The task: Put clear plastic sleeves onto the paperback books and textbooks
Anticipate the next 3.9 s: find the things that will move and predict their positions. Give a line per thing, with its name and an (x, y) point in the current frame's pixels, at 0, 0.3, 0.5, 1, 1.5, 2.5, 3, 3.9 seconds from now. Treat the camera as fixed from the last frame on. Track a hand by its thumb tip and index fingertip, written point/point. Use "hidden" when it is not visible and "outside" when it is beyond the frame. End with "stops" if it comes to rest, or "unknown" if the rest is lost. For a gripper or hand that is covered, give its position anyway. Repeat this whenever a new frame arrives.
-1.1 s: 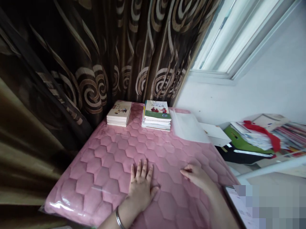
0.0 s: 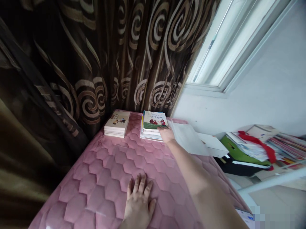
clear plastic book sleeve: (139, 179) (139, 182) (139, 183) (140, 185) (139, 184) (140, 182) (140, 172) (141, 174)
green and white paperback book: (155, 120) (157, 130) (161, 155) (167, 184) (167, 187) (167, 188) (166, 174) (166, 176)
left hand: (153, 198)/(153, 181) (154, 197)/(153, 181) (154, 198)/(152, 181) (136, 197)/(142, 177) (144, 199)/(145, 181) (145, 200)/(147, 181) (147, 184)/(147, 170) (147, 187)/(148, 172)
right hand: (161, 130)/(158, 129) (166, 144)/(162, 140) (177, 178)/(167, 170) (182, 219)/(171, 212) (181, 177)/(179, 174) (181, 170)/(181, 179) (179, 161)/(178, 165) (179, 165)/(180, 167)

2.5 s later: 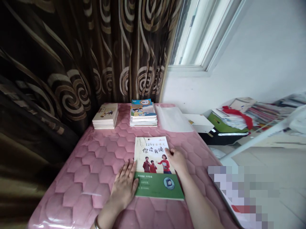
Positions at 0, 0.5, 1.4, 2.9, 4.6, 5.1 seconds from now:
clear plastic book sleeve: (130, 164) (130, 157) (131, 158) (130, 157) (126, 155) (128, 155)
green and white paperback book: (155, 165) (154, 154) (154, 156) (154, 155) (147, 175) (145, 179)
left hand: (135, 178)/(136, 162) (136, 165)/(137, 153) (137, 167)/(138, 155) (137, 168)/(137, 155) (139, 161)/(133, 152) (140, 161)/(134, 151)
right hand: (167, 148)/(167, 156) (164, 140)/(165, 145) (165, 144)/(166, 146) (163, 144)/(164, 145) unknown

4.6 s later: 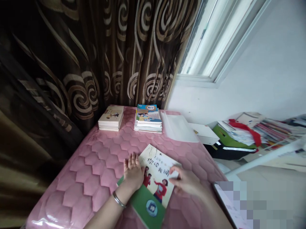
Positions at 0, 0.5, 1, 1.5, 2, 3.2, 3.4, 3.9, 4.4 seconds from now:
clear plastic book sleeve: (129, 159) (130, 159) (125, 150) (142, 145) (145, 145) (145, 146) (144, 146) (144, 146) (142, 146)
green and white paperback book: (151, 183) (148, 186) (149, 186) (147, 177) (146, 175) (146, 177) (145, 177) (145, 175) (143, 177)
left hand: (142, 166)/(136, 156) (143, 167)/(138, 156) (143, 169)/(137, 158) (146, 162)/(148, 151) (144, 159)/(146, 149) (125, 152)/(128, 147) (125, 151)/(127, 147) (124, 148)/(125, 144) (120, 152)/(124, 158)

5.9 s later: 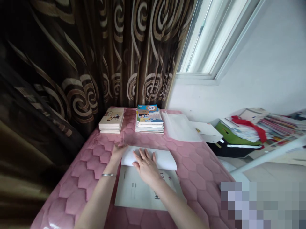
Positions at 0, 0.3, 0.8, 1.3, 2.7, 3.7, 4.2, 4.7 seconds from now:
left hand: (128, 145)/(123, 140) (129, 148)/(128, 144) (127, 150)/(123, 141) (127, 151)/(124, 142) (126, 149)/(121, 139) (127, 149)/(126, 147) stops
right hand: (134, 163)/(133, 152) (136, 164)/(132, 154) (135, 166)/(132, 155) (133, 169)/(130, 156) (166, 147)/(168, 143) (169, 146)/(169, 150) (170, 147)/(170, 142) (171, 146)/(170, 146)

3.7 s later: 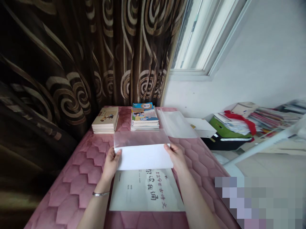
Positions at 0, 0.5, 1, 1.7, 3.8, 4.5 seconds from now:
right hand: (164, 145)/(164, 149) (165, 145)/(165, 140) (166, 145)/(165, 145) (164, 146)/(163, 147) unknown

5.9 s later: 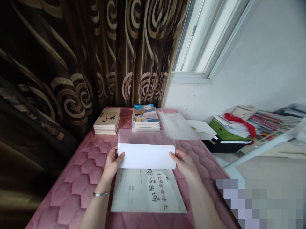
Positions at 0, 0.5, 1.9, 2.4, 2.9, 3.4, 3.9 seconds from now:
right hand: (169, 152)/(169, 154) (169, 154)/(169, 153) (169, 155)/(169, 152) (170, 154)/(174, 163) (170, 154)/(169, 159) (168, 155)/(169, 160) (169, 155)/(168, 156)

